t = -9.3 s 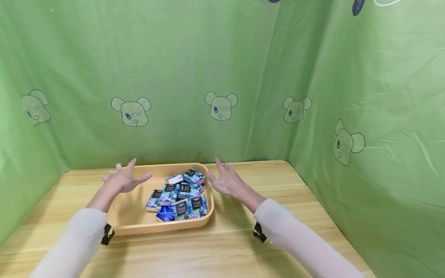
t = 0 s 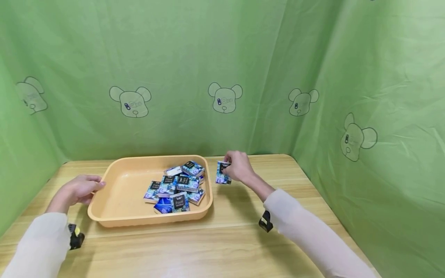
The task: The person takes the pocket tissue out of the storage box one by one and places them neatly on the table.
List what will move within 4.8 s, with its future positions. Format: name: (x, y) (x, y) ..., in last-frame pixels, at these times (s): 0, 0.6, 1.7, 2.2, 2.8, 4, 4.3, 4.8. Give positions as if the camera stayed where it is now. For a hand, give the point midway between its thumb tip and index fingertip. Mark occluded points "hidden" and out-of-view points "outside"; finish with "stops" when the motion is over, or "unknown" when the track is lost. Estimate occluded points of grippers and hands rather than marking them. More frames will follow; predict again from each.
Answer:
blue floral pocket tissue pack: (224, 172) (226, 185) (228, 186) (229, 187) (229, 187) (228, 185) (227, 183) (226, 180)
right hand: (235, 167) (237, 181) (240, 180) (240, 178) (239, 177) (235, 183) (235, 181) (234, 178)

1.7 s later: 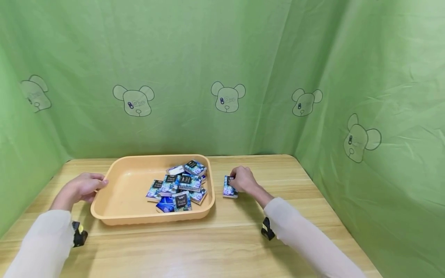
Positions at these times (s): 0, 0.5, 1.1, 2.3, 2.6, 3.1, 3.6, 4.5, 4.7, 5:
blue floral pocket tissue pack: (230, 186) (232, 187) (231, 187) (230, 185) (229, 183) (228, 179) stops

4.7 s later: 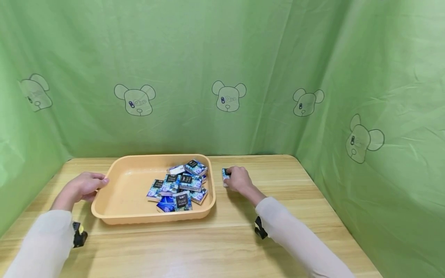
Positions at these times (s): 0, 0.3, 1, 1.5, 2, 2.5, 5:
right hand: (237, 176) (239, 174) (227, 167) (212, 173) (203, 181) (198, 188) (195, 197)

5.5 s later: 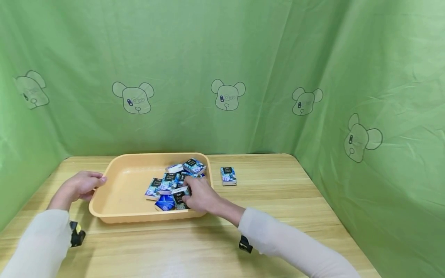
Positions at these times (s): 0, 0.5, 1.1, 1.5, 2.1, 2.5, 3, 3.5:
blue floral pocket tissue pack: (181, 198) (183, 195) (189, 181) (199, 170) (222, 165) (237, 164) (244, 168) (246, 175)
right hand: (195, 193) (196, 189) (202, 174) (214, 162) (237, 158) (251, 158) (257, 161) (259, 167)

